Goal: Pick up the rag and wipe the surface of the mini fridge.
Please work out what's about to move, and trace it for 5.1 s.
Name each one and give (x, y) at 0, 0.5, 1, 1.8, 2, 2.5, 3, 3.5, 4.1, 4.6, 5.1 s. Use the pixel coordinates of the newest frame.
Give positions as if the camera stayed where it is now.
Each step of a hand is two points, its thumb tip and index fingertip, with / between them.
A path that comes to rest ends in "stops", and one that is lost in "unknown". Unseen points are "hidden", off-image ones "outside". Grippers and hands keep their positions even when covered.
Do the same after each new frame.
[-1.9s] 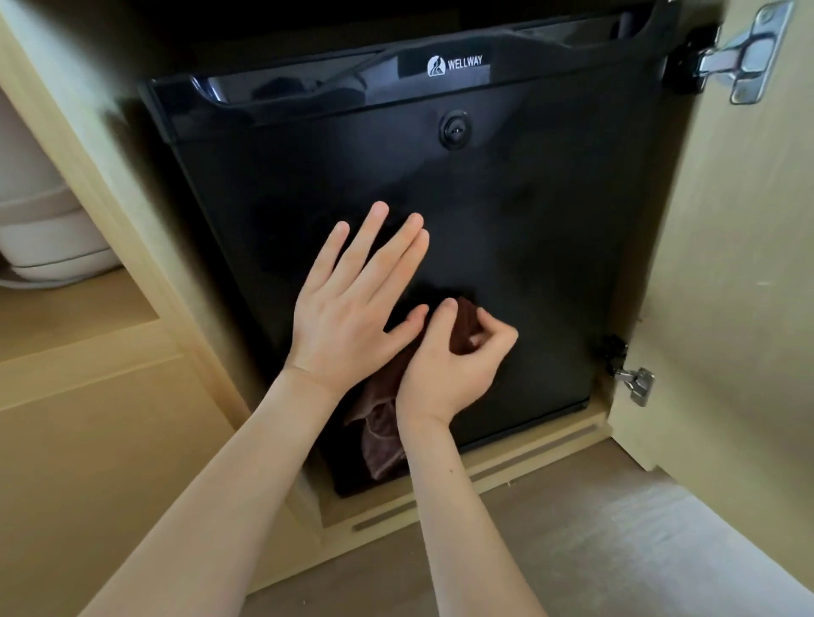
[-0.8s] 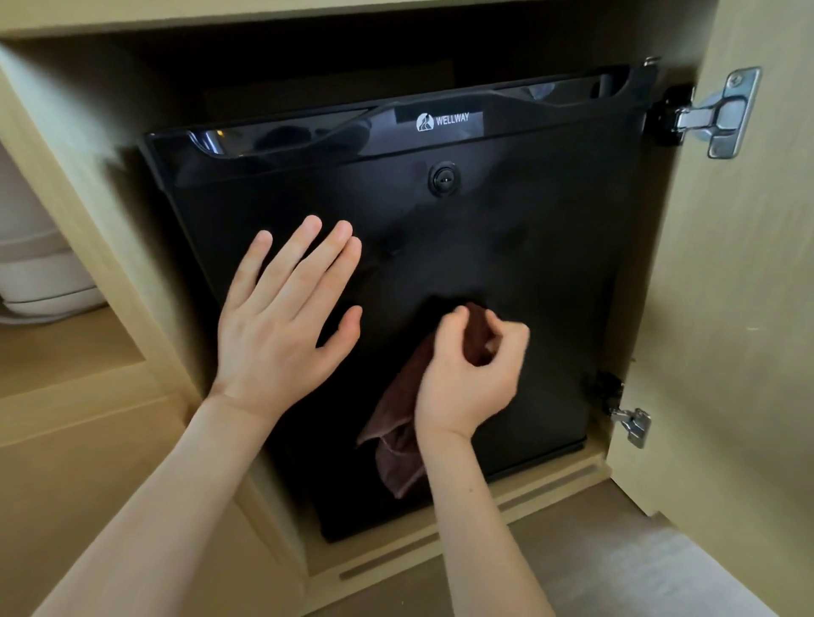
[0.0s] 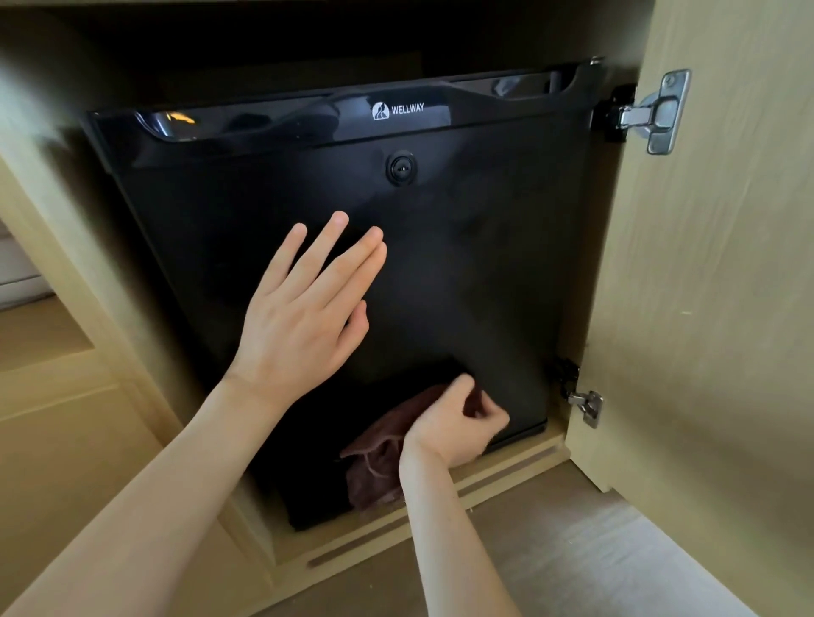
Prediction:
dark brown rag: (382, 431) (404, 444) (418, 444) (409, 376) (431, 431) (449, 429) (460, 402) (462, 390) (467, 385) (469, 369) (464, 392)
left hand: (352, 285)/(371, 233) (372, 283)/(393, 234) (370, 285)/(390, 239) (394, 286)/(418, 236) (396, 288)/(420, 242) (418, 290)/(439, 244) (417, 289)/(440, 243) (429, 287)/(427, 231) stops

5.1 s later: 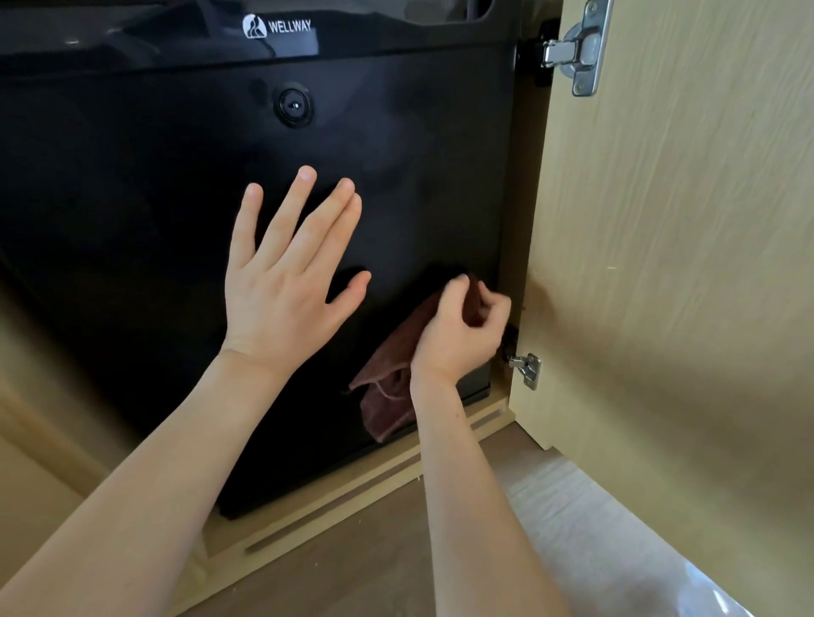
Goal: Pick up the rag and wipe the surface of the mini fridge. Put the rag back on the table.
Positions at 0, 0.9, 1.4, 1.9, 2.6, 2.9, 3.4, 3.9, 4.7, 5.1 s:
dark brown rag: (398, 363) (399, 436) (365, 453) (331, 470) (380, 353) (389, 368) (408, 454) hidden hidden hidden
left hand: (354, 253)/(336, 188) (305, 292)/(303, 235) (297, 303)/(296, 246) (294, 305)/(290, 252) (297, 309)/(295, 253) (298, 308)/(299, 262) (260, 359)/(238, 359) unknown
right hand: (465, 279)/(468, 288) (473, 379)/(477, 382) unknown

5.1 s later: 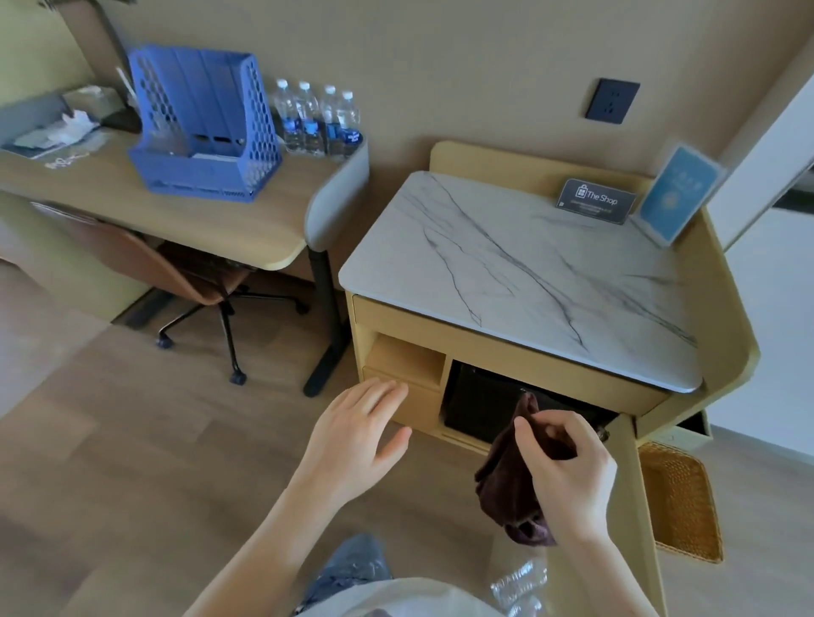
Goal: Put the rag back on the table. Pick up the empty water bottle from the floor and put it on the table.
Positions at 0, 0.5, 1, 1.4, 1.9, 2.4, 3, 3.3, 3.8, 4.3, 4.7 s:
dark brown rag: (511, 477) (462, 447) (315, 371) (240, 301) (250, 216) (249, 219) (273, 221) (286, 225) (307, 189) (307, 182) (307, 182)
left hand: (407, 425)/(403, 390) (344, 415)/(339, 385) (213, 353)/(215, 329) (150, 303)/(153, 290) (186, 215)/(188, 215) (207, 194)/(209, 191) (234, 201)/(242, 198) (236, 208)/(241, 201) (234, 198)/(241, 196) (214, 173)/(223, 175) (206, 184)/(218, 185)
right hand: (520, 426)/(530, 425) (465, 395)/(474, 392) (322, 323)/(325, 319) (248, 257)/(248, 255) (250, 192)/(252, 189) (257, 194)/(258, 192) (253, 224)/(272, 211) (257, 232)/(281, 222) (286, 194)/(305, 183) (261, 176)/(271, 167) (233, 202)/(252, 202)

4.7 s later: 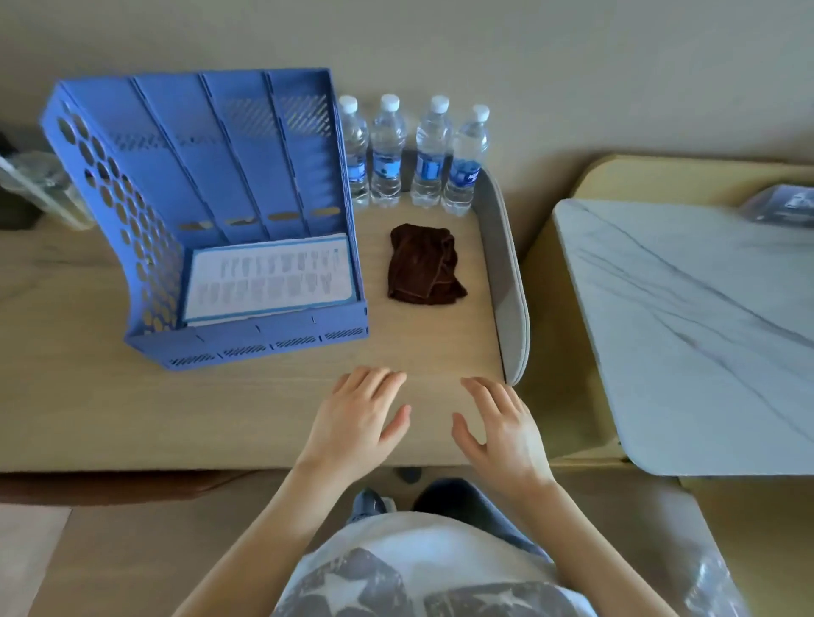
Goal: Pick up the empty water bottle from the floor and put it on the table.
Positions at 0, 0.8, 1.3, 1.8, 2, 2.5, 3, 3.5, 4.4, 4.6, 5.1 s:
left hand: (404, 404)/(397, 381) outside/(692, 598) outside outside outside outside outside outside outside outside outside
right hand: (458, 415)/(465, 389) outside outside outside outside outside outside outside outside outside outside

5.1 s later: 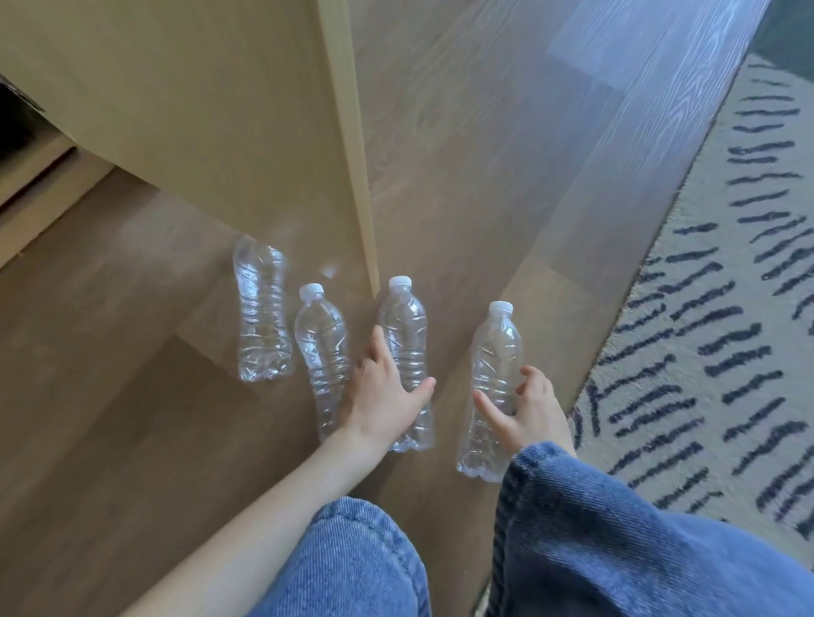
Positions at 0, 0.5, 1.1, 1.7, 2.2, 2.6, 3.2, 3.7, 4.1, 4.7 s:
empty clear plastic bottle: (406, 363) (423, 367) hidden hidden hidden hidden hidden hidden hidden hidden
empty clear plastic bottle: (491, 389) (524, 374) hidden hidden hidden hidden hidden hidden hidden hidden
left hand: (431, 375)/(372, 325) (439, 387)/(397, 353) unknown
right hand: (474, 394)/(521, 373) (496, 382)/(528, 387) unknown

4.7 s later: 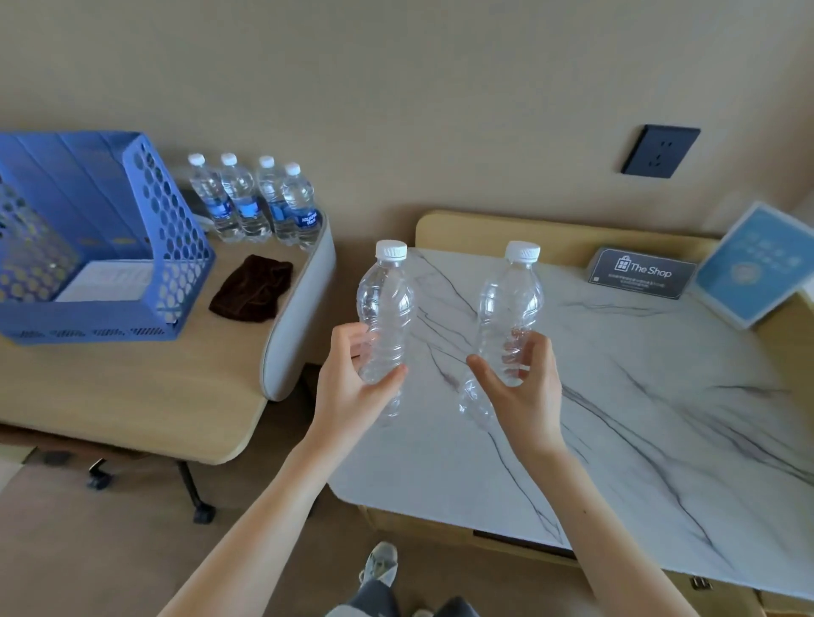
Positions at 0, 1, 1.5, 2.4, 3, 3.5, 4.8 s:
empty clear plastic bottle: (384, 327) (416, 202) (425, 214) stops
empty clear plastic bottle: (502, 331) (473, 212) (459, 220) stops
left hand: (406, 369)/(377, 331) (430, 231)/(414, 203) (436, 239)/(421, 218) (436, 239)/(422, 219) (436, 240)/(421, 219) (411, 238)/(405, 225) (564, 437)/(566, 415)
right hand: (469, 360)/(505, 341) (450, 236)/(472, 216) (444, 241)/(460, 229) (444, 245)/(462, 229) (442, 247)/(466, 232) (471, 242)/(476, 240) (646, 536)/(681, 525)

